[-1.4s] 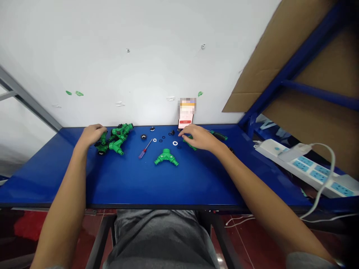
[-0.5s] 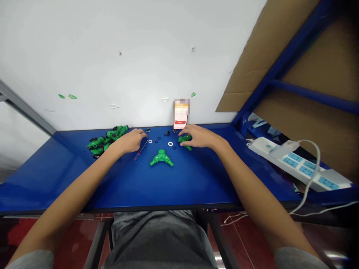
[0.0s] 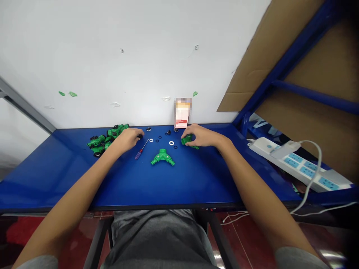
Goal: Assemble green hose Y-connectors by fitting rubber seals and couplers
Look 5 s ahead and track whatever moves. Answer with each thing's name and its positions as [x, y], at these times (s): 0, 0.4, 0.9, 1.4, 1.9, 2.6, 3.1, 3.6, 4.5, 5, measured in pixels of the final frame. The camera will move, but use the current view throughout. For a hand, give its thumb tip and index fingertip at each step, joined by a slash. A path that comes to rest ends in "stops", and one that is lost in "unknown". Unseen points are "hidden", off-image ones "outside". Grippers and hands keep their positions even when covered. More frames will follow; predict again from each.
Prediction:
green Y-connector: [188, 140] [190, 141] [206, 116] [194, 120] [177, 131] [180, 124] [189, 118] [187, 119] stops
black threaded coupler: [140, 137] [139, 138] [143, 136] [156, 156] [155, 137] [134, 119] hidden hidden hidden hidden
green Y-connector: [163, 156] [163, 156] [163, 156] [160, 155] [157, 151] stops
left hand: [137, 139]/[144, 137] [140, 142]/[142, 139] [149, 139]/[146, 136] [164, 165]/[166, 160] [158, 141]/[157, 135] [137, 123]/[133, 118] [132, 117]/[129, 116] [133, 123]/[131, 124] [147, 131]/[148, 132] [149, 130]/[148, 129]
right hand: [186, 144]/[182, 141] [191, 147]/[184, 141] [206, 117]/[199, 113] [190, 122]/[190, 117] [174, 135]/[171, 127] [175, 128]/[175, 120] [183, 120]/[185, 114] [182, 122]/[183, 115] stops

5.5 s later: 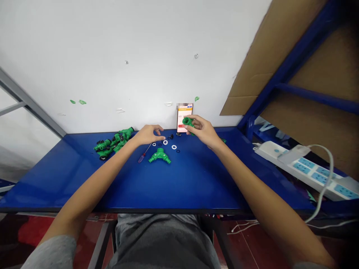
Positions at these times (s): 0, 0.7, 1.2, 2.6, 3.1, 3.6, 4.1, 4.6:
green Y-connector: [188, 123] [172, 136] [173, 136] [195, 119] [191, 121] [190, 121] [188, 122] [176, 132]
left hand: [164, 138]/[163, 132] [127, 132]/[125, 133] [120, 132]/[120, 137] [111, 142]/[113, 142] [112, 145]/[114, 142] [115, 144]/[115, 143] [112, 140]/[113, 138] [150, 146]/[152, 144]
right hand: [184, 127]/[184, 119] [172, 142]/[168, 137] [171, 142]/[169, 137] [191, 120]/[192, 115] [187, 123]/[188, 118] [188, 123]/[188, 118] [184, 125]/[184, 119] [173, 137]/[171, 131]

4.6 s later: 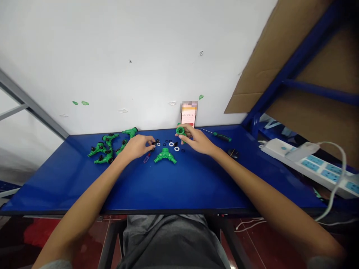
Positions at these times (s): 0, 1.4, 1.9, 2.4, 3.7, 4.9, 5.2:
green Y-connector: [181, 132] [175, 137] [175, 140] [177, 141] [178, 136] [172, 143] [172, 143]
white seal washer: [158, 144] hidden hidden hidden [159, 145] [167, 142] [168, 143]
left hand: [155, 147]/[156, 144] [154, 141]/[155, 133] [165, 145]/[165, 140] [162, 144]/[164, 139] [154, 143]/[158, 144] [166, 143]/[164, 144] [167, 143]/[164, 145]
right hand: [178, 136]/[175, 130] [173, 143]/[170, 135] [173, 145]/[169, 137] [175, 145]/[170, 138] [172, 140]/[171, 135] [167, 148]/[164, 139] [167, 148]/[163, 139]

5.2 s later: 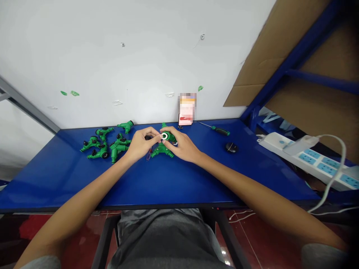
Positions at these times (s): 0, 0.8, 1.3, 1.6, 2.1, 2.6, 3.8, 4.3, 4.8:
black threaded coupler: [148, 137] [148, 137] [148, 138] [147, 137] [148, 137] [150, 138] hidden [154, 129] [156, 137]
left hand: [164, 136]/[160, 139] [168, 139]/[157, 141] [166, 138]/[158, 142] [165, 139]/[156, 140] [162, 136]/[158, 138] [162, 136]/[156, 139] [157, 134]/[158, 142] [160, 133]/[158, 126] [162, 141]/[168, 133]

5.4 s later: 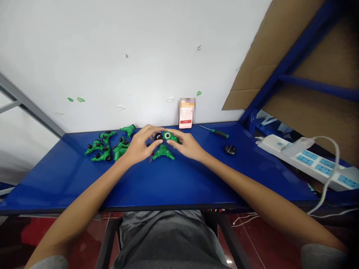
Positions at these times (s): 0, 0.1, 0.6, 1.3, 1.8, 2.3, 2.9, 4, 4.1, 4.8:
black threaded coupler: [159, 137] [159, 135] [162, 139] [162, 139] [150, 142] [150, 144] [159, 138] [162, 140] stops
left hand: [162, 141]/[165, 132] [163, 139]/[165, 130] [167, 144]/[163, 136] [164, 140]/[162, 139] [154, 148]/[158, 143] [156, 148]/[157, 143] [162, 142]/[163, 135] [167, 144]/[162, 142] [166, 143]/[161, 143] [168, 144]/[165, 138]

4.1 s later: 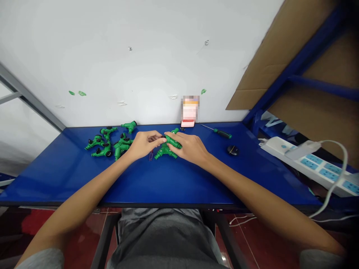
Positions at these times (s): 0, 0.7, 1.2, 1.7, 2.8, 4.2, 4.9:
left hand: [168, 140]/[162, 141] [169, 142]/[166, 136] [169, 143]/[164, 139] [168, 144]/[168, 136] [162, 137]/[162, 142] [167, 144]/[167, 137] [166, 144]/[166, 138]
right hand: [170, 143]/[165, 134] [170, 143]/[165, 135] [170, 143]/[167, 136] [170, 144]/[166, 136] [167, 147]/[162, 142] [169, 145]/[165, 139] [169, 145]/[165, 138]

